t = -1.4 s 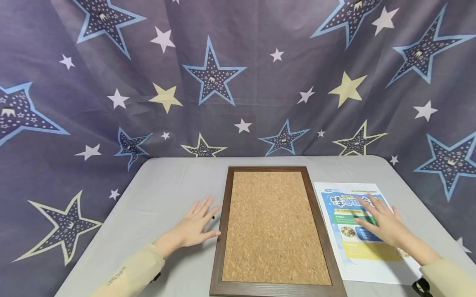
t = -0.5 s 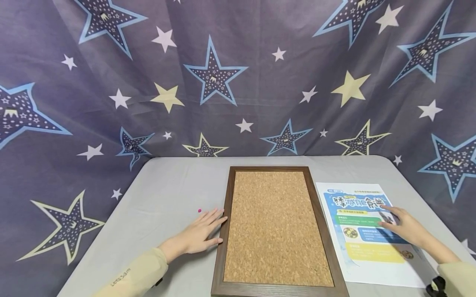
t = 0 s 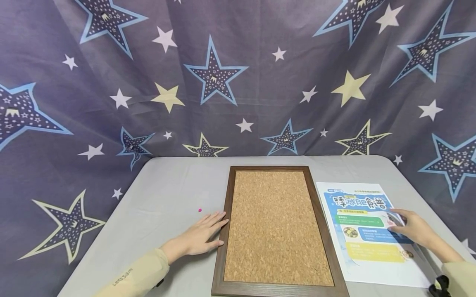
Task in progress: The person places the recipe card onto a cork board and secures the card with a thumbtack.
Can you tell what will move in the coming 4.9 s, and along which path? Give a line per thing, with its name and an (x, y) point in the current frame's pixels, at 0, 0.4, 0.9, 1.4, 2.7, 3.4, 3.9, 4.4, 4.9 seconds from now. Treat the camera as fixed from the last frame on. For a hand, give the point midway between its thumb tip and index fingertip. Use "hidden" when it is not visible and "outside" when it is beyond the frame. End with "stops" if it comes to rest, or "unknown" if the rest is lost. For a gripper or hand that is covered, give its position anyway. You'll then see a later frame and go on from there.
colorful printed recipe sheet: (367, 229) (367, 229) (367, 229) (367, 227) (370, 216) (365, 208) (348, 207) (327, 209) (307, 211)
right hand: (383, 218) (384, 219) (384, 217) (385, 218) (393, 208) (391, 199) (375, 200) unknown

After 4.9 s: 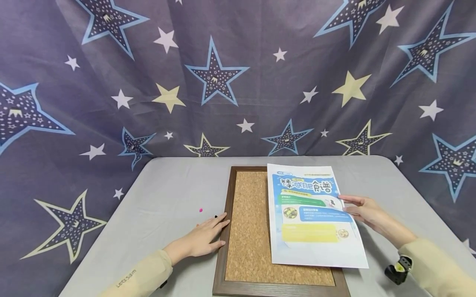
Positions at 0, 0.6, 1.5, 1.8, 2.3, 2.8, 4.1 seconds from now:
colorful printed recipe sheet: (308, 211) (288, 215) (279, 223) stops
right hand: (333, 203) (315, 205) (304, 210) (302, 210) (302, 211) stops

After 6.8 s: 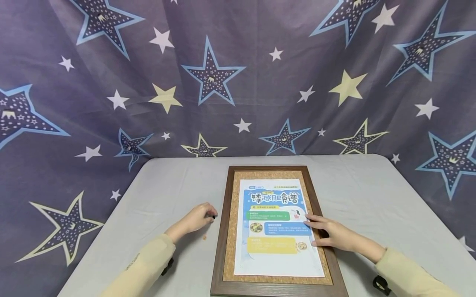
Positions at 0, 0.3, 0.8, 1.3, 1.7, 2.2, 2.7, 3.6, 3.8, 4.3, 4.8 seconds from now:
black thumbtack: (213, 217) (213, 217) (214, 218) (225, 210) (245, 201) (269, 193) (281, 190) (294, 188) (295, 188) (298, 188) (299, 189)
left hand: (210, 217) (210, 217) (210, 217) (222, 209) (240, 200) (264, 192) (276, 187) (290, 186) stops

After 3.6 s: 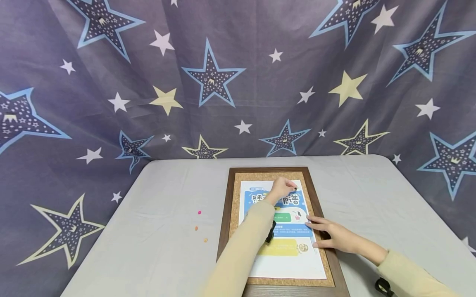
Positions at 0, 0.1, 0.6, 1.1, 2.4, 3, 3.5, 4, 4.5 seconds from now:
left hand: (291, 187) (291, 187) (293, 187) (294, 187) (294, 188) (293, 188) (294, 187) (291, 192) (278, 196)

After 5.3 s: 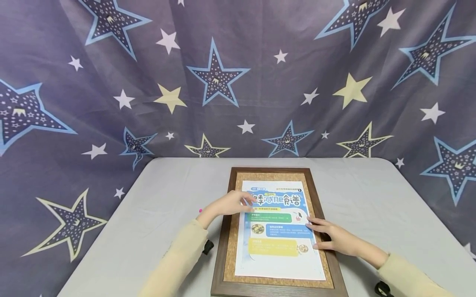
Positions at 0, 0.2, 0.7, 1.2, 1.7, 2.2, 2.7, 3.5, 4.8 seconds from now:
left hand: (250, 205) (241, 210) (225, 220) (213, 228) (205, 235) (203, 238) (204, 238) (204, 238) (206, 233)

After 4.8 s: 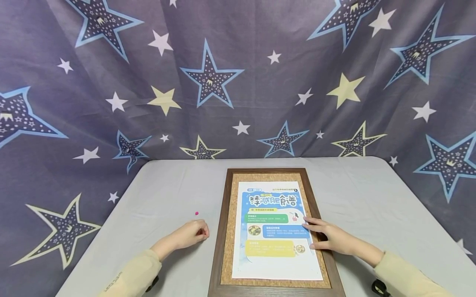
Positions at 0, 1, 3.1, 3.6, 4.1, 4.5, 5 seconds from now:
pale orange thumbtack: (207, 236) (225, 209) (243, 192) stops
left hand: (202, 235) (221, 209) (239, 191) stops

